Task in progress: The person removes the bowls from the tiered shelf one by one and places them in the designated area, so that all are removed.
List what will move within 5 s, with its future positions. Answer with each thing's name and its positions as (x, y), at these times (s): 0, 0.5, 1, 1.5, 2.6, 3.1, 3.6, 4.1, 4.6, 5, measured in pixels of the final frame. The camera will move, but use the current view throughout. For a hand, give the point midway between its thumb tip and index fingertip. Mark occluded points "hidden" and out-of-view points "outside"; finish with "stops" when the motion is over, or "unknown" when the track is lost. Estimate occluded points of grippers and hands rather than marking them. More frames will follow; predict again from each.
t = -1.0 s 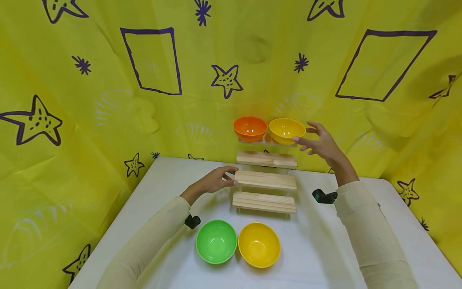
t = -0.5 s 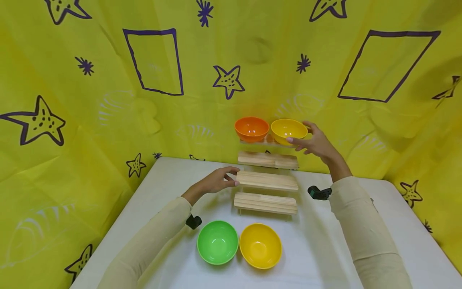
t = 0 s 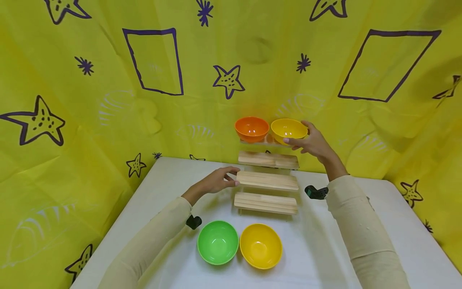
yellow plastic bowl: (289, 132) (290, 131) (293, 134) (294, 134) (304, 157) (310, 176) (313, 193) (314, 207) (313, 215) (313, 220)
right hand: (299, 129) (299, 129) (302, 132) (303, 133) (314, 158) (320, 178) (322, 195) (324, 209) (323, 217) (323, 222)

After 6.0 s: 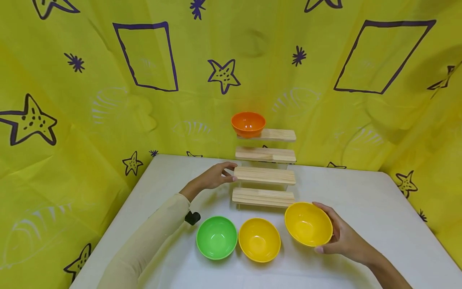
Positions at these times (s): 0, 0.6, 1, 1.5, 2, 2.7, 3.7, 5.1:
yellow plastic bowl: (308, 224) (309, 231) (308, 235) (308, 239) (305, 242) stops
right hand: (318, 224) (318, 230) (317, 234) (316, 239) (314, 241) (315, 243) (314, 244) (338, 204)

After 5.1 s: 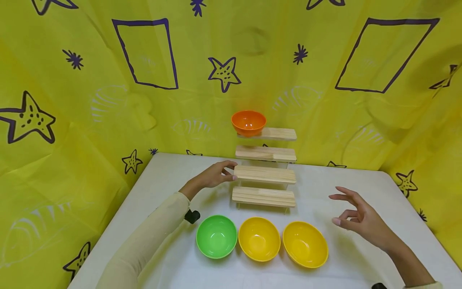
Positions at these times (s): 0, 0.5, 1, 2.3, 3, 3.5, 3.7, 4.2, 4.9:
right hand: (339, 204) (339, 184) (326, 169) (292, 140) (277, 126) (270, 122) (267, 122) (261, 121) (256, 120)

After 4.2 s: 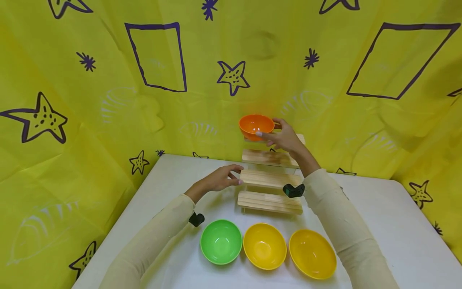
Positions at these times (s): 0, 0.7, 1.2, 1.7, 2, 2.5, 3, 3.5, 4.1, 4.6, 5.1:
orange plastic bowl: (257, 127) (257, 127) (258, 127) (259, 129) (261, 130) (267, 133) (277, 140) (289, 150) (303, 163) (309, 173) (314, 182)
right hand: (270, 125) (264, 124) (266, 124) (266, 126) (269, 127) (277, 130) (286, 138) (299, 149) (313, 163) (319, 174) (324, 183)

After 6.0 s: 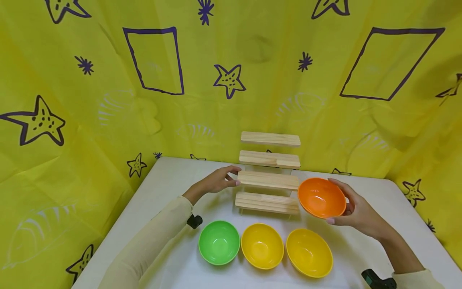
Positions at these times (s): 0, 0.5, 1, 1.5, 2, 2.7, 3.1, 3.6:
orange plastic bowl: (322, 198) (330, 206) (336, 215) (343, 223) (350, 235) (355, 249) (354, 253) (355, 254)
right hand: (331, 198) (340, 207) (346, 215) (353, 223) (360, 234) (365, 247) (362, 250) (362, 253)

